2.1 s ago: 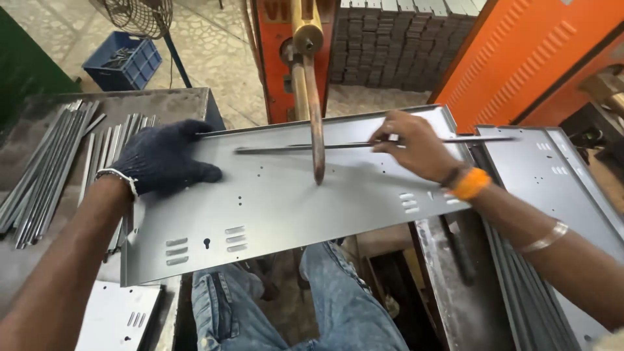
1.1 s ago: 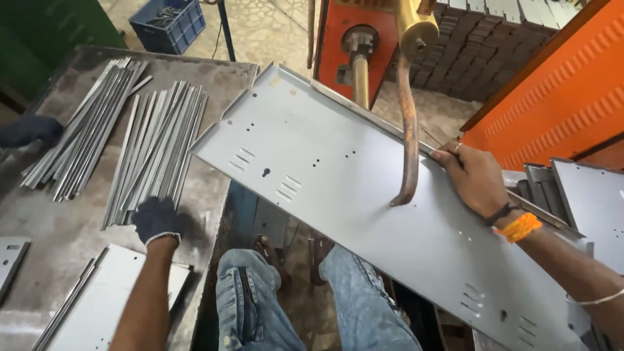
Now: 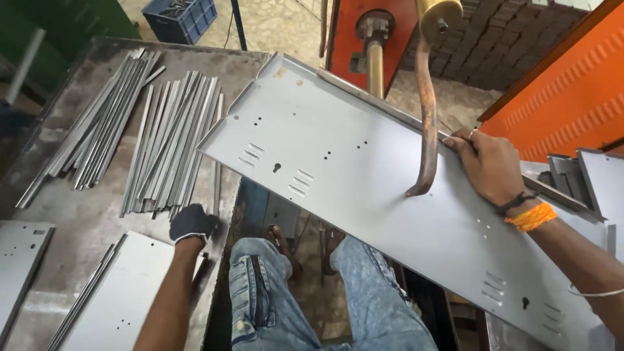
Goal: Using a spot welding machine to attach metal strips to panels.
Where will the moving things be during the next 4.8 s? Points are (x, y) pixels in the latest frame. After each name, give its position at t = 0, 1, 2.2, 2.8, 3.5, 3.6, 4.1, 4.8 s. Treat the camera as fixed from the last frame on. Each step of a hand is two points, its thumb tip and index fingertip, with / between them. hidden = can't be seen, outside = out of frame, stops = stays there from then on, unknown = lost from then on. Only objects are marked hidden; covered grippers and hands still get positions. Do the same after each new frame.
grey vented metal panel: (390, 200) (378, 195) (389, 202) (394, 200) (391, 208) (396, 232) (395, 284) (462, 293)
long metal spacer bar: (450, 142) (399, 122) (406, 130) (406, 127) (410, 131) (416, 150) (420, 199) (483, 204)
thin metal strip: (200, 156) (233, 184) (415, 136) (415, 133) (415, 136) (422, 154) (427, 205) (498, 216)
left hand: (214, 219)/(203, 219) (103, 221)/(116, 209) (264, 135)/(256, 128) (261, 138)/(263, 122) (261, 141)/(263, 131) (265, 158)/(264, 146) (259, 207)/(266, 190) (334, 205)/(333, 199)
right hand: (455, 140)/(452, 141) (405, 122)/(418, 120) (422, 136)/(429, 133) (409, 137)/(430, 133) (445, 136)/(456, 140) (452, 155)/(464, 160) (456, 205)/(469, 206) (494, 215)/(510, 204)

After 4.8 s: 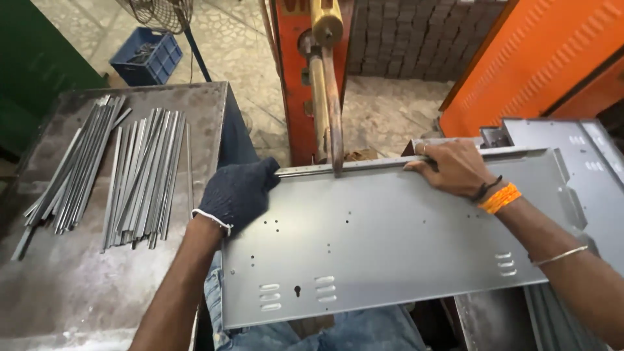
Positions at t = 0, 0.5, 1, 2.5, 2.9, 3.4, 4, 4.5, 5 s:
grey vented metal panel: (390, 234) (439, 222) (458, 227) (283, 251) (220, 254) (219, 256) (255, 345) (241, 344) outside
long metal spacer bar: (400, 161) (422, 153) (439, 151) (275, 173) (215, 179) (223, 186) (262, 258) (370, 235) (310, 243)
thin metal strip: (405, 165) (440, 159) (456, 158) (281, 180) (211, 190) (204, 192) (247, 298) (211, 306) outside
left hand: (272, 182)/(272, 178) (303, 152)/(302, 133) (308, 144)/(316, 128) (316, 175)/(291, 178) (255, 180)/(229, 184) (246, 190)/(222, 195) (288, 262)/(261, 261) (248, 275)/(236, 269) outside
right hand: (407, 167)/(421, 157) (436, 156)/(458, 156) (457, 159)/(476, 155) (349, 170)/(361, 168) (361, 162)/(361, 155) (370, 167)/(360, 158) (330, 264)/(328, 232) (412, 243)/(422, 231) (351, 255)/(360, 250)

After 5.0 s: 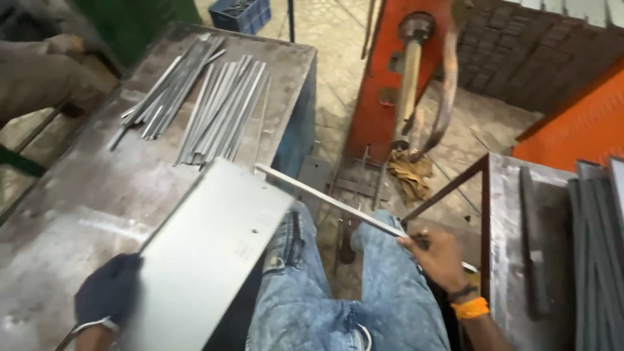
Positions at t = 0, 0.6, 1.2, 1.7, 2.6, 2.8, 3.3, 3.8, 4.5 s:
grey vented metal panel: (200, 263) (201, 207) stops
grey vented metal panel: outside outside outside (596, 306) (463, 174) (431, 161) (428, 151) (414, 152) (411, 153)
long metal spacer bar: (363, 216) (387, 246) outside (609, 284) (570, 217) (594, 213) (456, 121) (455, 102) (482, 123)
thin metal strip: (146, 244) (148, 204) stops
thin metal strip: (262, 122) (262, 122) (262, 122) (262, 122) (262, 122) (262, 122) hidden hidden (257, 145)
left hand: (136, 261)/(130, 262) (360, 225)/(370, 230) (520, 288)/(515, 295) (525, 291)/(519, 277) (388, 186)/(389, 176) (369, 164)/(370, 154) (349, 111)/(345, 74) (298, 54)/(298, 45) (259, 189)/(254, 188)
right hand: (401, 241)/(410, 240) (391, 261)/(403, 256) outside (590, 277)/(585, 271) (585, 229)/(552, 227) (592, 212)/(590, 204) (461, 125)/(477, 119) (459, 102)/(464, 105) (475, 123)/(479, 118)

